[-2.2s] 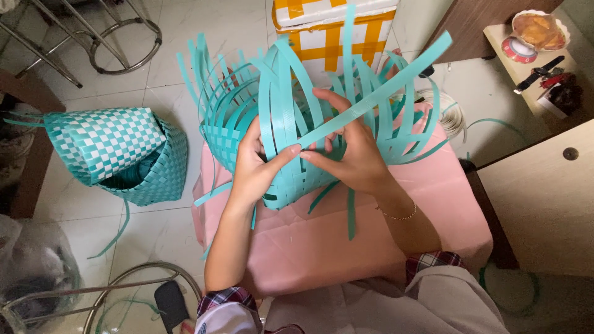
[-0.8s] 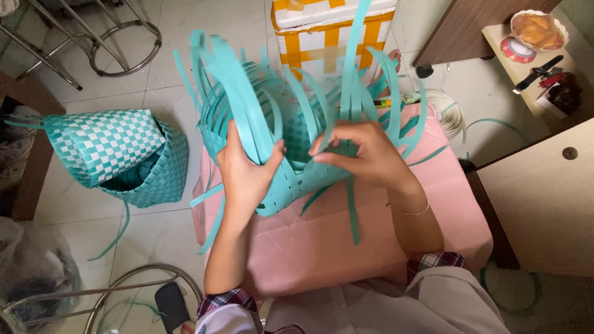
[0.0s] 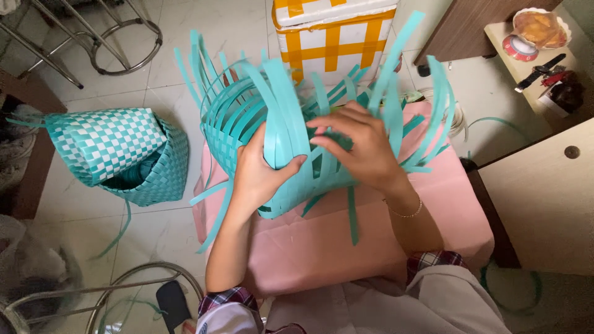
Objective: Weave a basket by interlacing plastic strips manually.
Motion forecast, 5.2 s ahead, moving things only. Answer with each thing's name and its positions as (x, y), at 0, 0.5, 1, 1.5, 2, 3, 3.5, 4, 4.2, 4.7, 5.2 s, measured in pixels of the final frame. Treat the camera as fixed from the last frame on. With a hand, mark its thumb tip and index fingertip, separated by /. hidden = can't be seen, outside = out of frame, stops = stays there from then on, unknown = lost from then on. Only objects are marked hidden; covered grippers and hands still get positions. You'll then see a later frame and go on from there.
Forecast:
unfinished turquoise plastic strip basket: (297, 148) (301, 144) (299, 145) (296, 143) (296, 143) (299, 135) (298, 136) (297, 138) stops
left hand: (306, 157)/(288, 126) (297, 149)/(265, 113) (297, 149)/(266, 115) (287, 145)/(258, 109) (289, 146)/(255, 107) (293, 133)/(296, 125) (289, 133)/(290, 134) (300, 142)/(300, 140) (298, 138)/(301, 136) (307, 141)/(307, 140) (280, 125)/(274, 125)
right hand: (310, 138)/(307, 123) (319, 133)/(319, 125) (314, 135)/(318, 128) (306, 135)/(317, 138) (306, 142)/(313, 143) (305, 138)/(314, 158) (311, 133)/(307, 145) (309, 138)/(302, 134) (308, 130)/(308, 141) (308, 140)/(307, 117) (305, 145)/(330, 98)

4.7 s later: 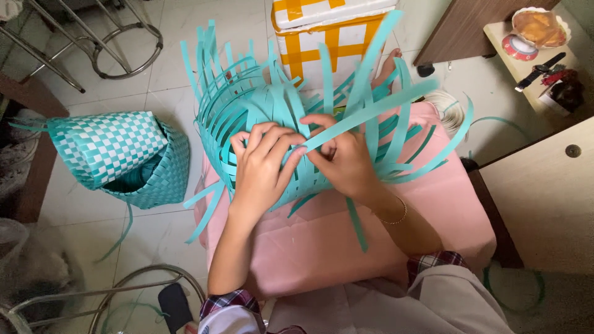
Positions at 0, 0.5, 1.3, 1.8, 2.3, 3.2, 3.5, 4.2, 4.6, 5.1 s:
unfinished turquoise plastic strip basket: (293, 141) (289, 142) (288, 139) (286, 137) (281, 135) stops
left hand: (303, 145)/(303, 144) (276, 130)/(270, 129) (298, 153)/(298, 150) (285, 140)/(284, 144) (280, 138)/(279, 140) (285, 140)/(272, 151) (280, 141)/(271, 148) (280, 139)/(274, 132) (277, 136)/(271, 132) (268, 136)/(262, 129)
right hand: (305, 144)/(303, 120) (301, 149)/(326, 102) (300, 136)/(308, 140) (320, 123)/(324, 127) (301, 135)/(312, 132) (306, 138)/(310, 141) (306, 135)/(310, 139) (315, 140)/(316, 144) (311, 149)/(307, 146) (312, 149)/(314, 149)

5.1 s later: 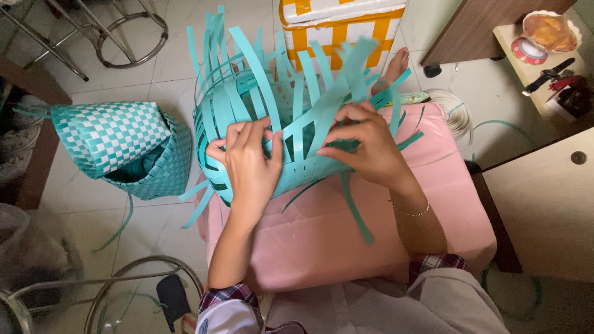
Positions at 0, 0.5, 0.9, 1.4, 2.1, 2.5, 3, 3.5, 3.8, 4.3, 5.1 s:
left hand: (277, 132)/(272, 124) (268, 131)/(263, 122) (274, 132)/(269, 120) (278, 131)/(273, 115) (279, 131)/(271, 114) (282, 132)/(283, 108) (301, 136)/(295, 141) (304, 137)/(303, 139) (295, 130)/(290, 138) (292, 129)/(287, 138) (274, 123)/(269, 135)
right hand: (322, 147)/(324, 147) (311, 141)/(317, 147) (309, 134)/(318, 137) (321, 128)/(323, 137) (315, 131)/(307, 115) (315, 126)/(311, 118) (312, 130)/(312, 130) (336, 116)/(337, 61) (334, 117)/(365, 71) (316, 120)/(327, 122) (303, 132)/(322, 132)

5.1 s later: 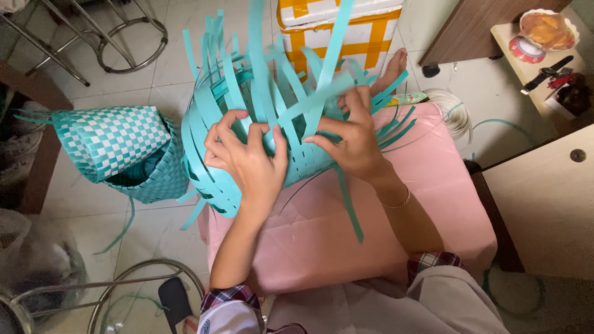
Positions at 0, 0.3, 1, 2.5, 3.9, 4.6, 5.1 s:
unfinished turquoise plastic strip basket: (273, 135) (271, 137) (272, 134) (262, 137) (263, 137) (253, 142) (251, 145)
left hand: (272, 126)/(267, 138) (273, 125)/(267, 141) (293, 134)/(284, 120) (289, 129)/(279, 140) (289, 127)/(271, 137) (306, 144)/(220, 98) (294, 134)/(221, 94)
right hand: (300, 134)/(319, 134) (297, 130)/(314, 130) (306, 123)/(318, 132) (308, 129)/(311, 122) (302, 135)/(310, 130) (297, 156)/(317, 134) (297, 142)/(345, 77)

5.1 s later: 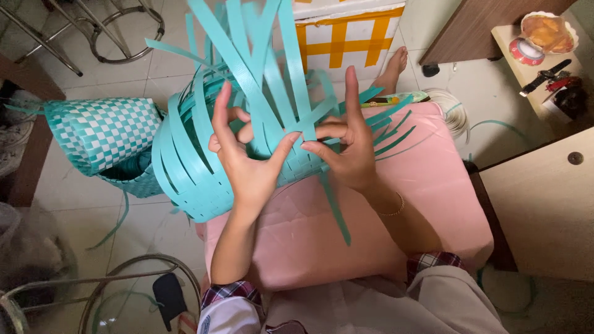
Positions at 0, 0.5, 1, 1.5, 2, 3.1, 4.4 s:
unfinished turquoise plastic strip basket: (254, 142) (255, 144) (255, 144) (247, 143) (252, 142) (279, 133) (277, 130)
left hand: (299, 132)/(226, 88) (299, 132)/(240, 87) (297, 132)/(243, 82) (268, 114)/(203, 87) (270, 110)/(206, 76) (312, 135)/(287, 137) (304, 127)/(291, 134)
right hand: (302, 140)/(354, 74) (318, 129)/(305, 122) (338, 125)/(334, 123) (322, 132)/(318, 125) (309, 135)/(311, 123) (344, 134)/(351, 127) (317, 169)/(336, 139)

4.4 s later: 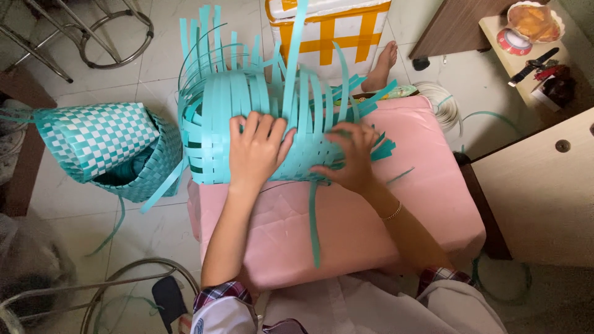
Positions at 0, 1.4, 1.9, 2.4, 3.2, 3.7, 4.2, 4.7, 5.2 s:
left hand: (291, 125)/(278, 133) (267, 112)/(259, 125) (264, 113)/(256, 124) (263, 113)/(256, 124) (265, 114)/(259, 126) stops
right hand: (308, 167)/(325, 136) (349, 131)/(356, 110) (350, 132)/(360, 105) (349, 133)/(352, 116) (345, 131)/(351, 117) (351, 133)/(352, 118) (345, 135)/(347, 131) (346, 134)/(352, 136) (340, 142)/(361, 134)

